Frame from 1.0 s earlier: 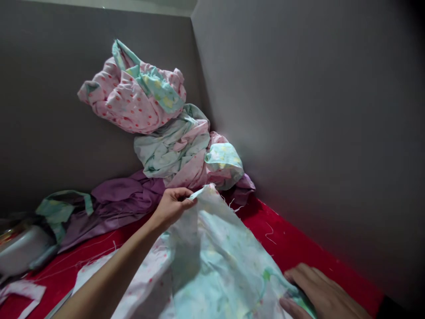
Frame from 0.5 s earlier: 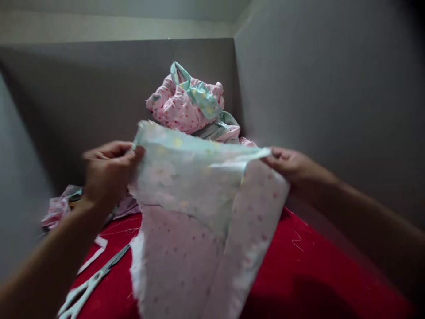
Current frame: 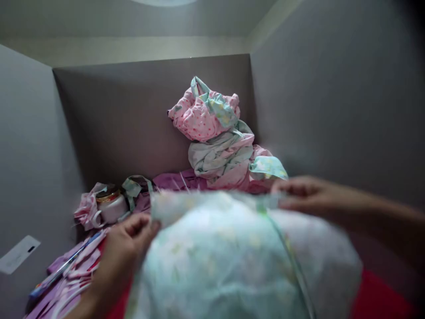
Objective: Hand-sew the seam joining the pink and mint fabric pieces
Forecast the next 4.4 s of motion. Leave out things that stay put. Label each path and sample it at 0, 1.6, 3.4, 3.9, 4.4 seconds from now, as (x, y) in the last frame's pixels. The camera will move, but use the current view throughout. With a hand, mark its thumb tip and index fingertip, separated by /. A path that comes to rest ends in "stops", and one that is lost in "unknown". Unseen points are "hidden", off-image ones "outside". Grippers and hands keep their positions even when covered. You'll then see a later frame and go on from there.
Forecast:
pink and mint fabric piece: (232, 261) (224, 268) outside outside (209, 222)
left hand: (170, 241)/(161, 253) (182, 254)/(181, 267) unknown
right hand: (280, 210)/(281, 214) (197, 261)/(208, 268) (288, 287)/(260, 275) (291, 296)/(287, 294) (274, 243)/(277, 246)

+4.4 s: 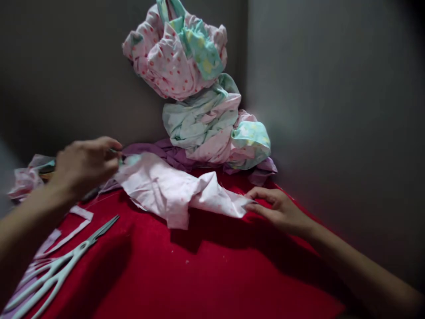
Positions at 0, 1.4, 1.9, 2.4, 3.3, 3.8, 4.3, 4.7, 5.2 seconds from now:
pink and mint fabric piece: (179, 191) (180, 241) (181, 241) (189, 235) (180, 230) stops
right hand: (246, 204)/(247, 206) (278, 268)/(274, 275) (259, 253)/(264, 264) (258, 249)/(262, 261) (206, 280)/(206, 267) (207, 263)/(207, 272) (202, 260)/(204, 264) (204, 263)/(202, 266) (203, 261)/(200, 262)

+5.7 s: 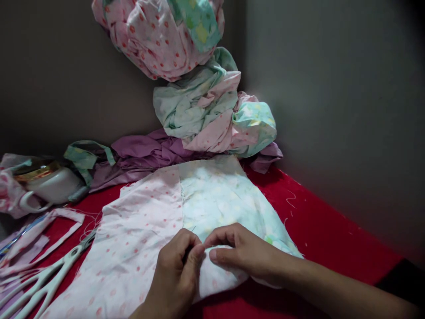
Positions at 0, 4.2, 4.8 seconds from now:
pink and mint fabric piece: (183, 222) (180, 232) (181, 231)
right hand: (210, 259)/(203, 256) (206, 253)/(215, 265) (203, 260)/(214, 269)

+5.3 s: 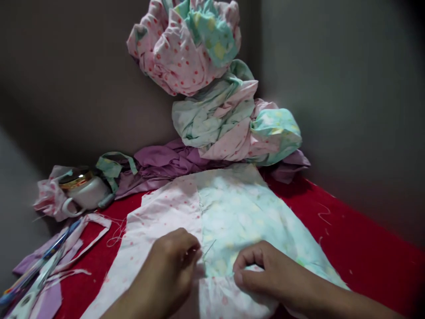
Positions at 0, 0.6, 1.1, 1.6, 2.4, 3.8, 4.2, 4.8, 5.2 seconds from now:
pink and mint fabric piece: (206, 235) (204, 240) (203, 243) (203, 243) (203, 243) (204, 240) stops
sewing needle with thread: (209, 248) (225, 267) (228, 280) (229, 283) (229, 282) (231, 283) (232, 282) stops
left hand: (192, 254)/(195, 265) (223, 268)/(220, 286) (219, 283)/(221, 302) (218, 292)/(231, 307) (219, 290)/(233, 306) (224, 286)/(234, 302) (224, 286)/(233, 303) stops
right hand: (241, 283)/(238, 287) (243, 285)/(241, 289) (242, 286)/(241, 288) (242, 281)/(242, 282) (244, 282)/(242, 281) (248, 286)/(244, 281) (248, 287)/(246, 284) (248, 284)/(241, 288) (244, 283)/(242, 282)

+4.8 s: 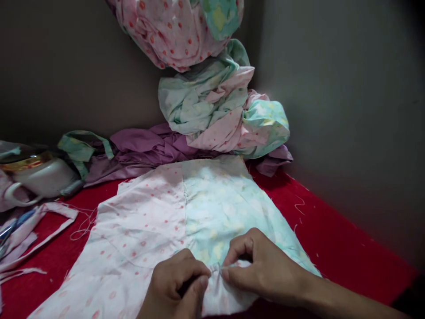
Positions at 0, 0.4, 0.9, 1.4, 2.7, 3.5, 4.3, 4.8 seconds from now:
pink and mint fabric piece: (185, 230) (185, 230) (185, 230) (187, 226) (185, 233) (185, 233) (185, 221) (185, 230)
sewing needle with thread: (214, 271) (213, 269) (215, 277) (224, 258) (85, 171) (168, 200) (214, 252) (140, 183)
left hand: (204, 277)/(213, 292) (205, 276)/(210, 293) (213, 277)/(210, 286) (216, 262)/(226, 273) (105, 176)/(108, 175) (170, 204)/(161, 222) (203, 247)/(207, 263) (142, 188)/(134, 202)
right hand: (229, 273)/(222, 277) (225, 272)/(223, 271) (221, 278)/(218, 279) (223, 275)/(223, 268) (217, 271)/(215, 275) (216, 273)/(215, 277) (217, 276)/(214, 275) (216, 277)/(216, 281)

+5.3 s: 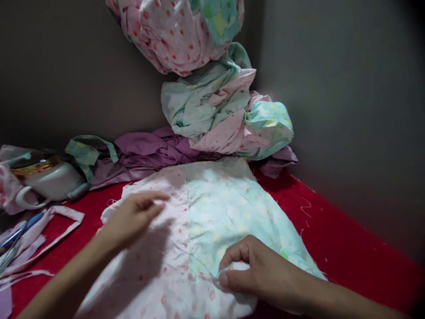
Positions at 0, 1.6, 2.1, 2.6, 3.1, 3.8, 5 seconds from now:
sewing needle with thread: (163, 201) hidden (217, 259) (149, 185) (169, 206) (203, 240) (176, 202)
right hand: (221, 283)/(219, 287) (223, 285)/(220, 287) (223, 285)/(221, 288) (222, 284)/(221, 288) (222, 285)/(221, 289) (226, 278)/(225, 283) (235, 254)/(228, 254)

